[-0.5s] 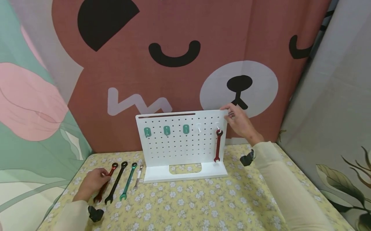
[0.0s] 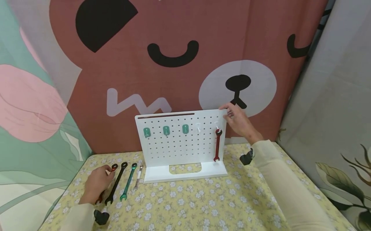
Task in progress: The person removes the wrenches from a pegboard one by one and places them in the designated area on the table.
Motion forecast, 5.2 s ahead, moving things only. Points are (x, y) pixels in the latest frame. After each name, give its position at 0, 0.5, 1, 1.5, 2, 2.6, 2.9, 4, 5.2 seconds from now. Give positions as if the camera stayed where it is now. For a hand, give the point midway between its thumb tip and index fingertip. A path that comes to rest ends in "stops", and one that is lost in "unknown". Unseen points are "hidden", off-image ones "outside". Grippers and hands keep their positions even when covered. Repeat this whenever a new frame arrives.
left hand: (114, 174) (145, 166) (183, 167) (195, 163) (211, 155) (217, 150) (220, 149) stops

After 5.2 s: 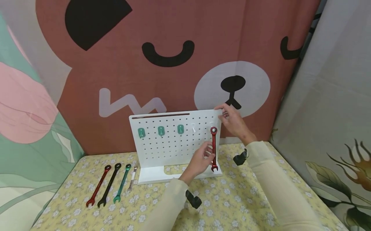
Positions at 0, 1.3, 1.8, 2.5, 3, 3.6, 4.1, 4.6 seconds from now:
large red combination wrench: (214, 149) (163, 160) (139, 165) (110, 175) (93, 180) (92, 184) stops
left hand: (217, 150) (165, 159) (142, 164) (111, 172) (95, 177) (93, 184) (93, 184) unknown

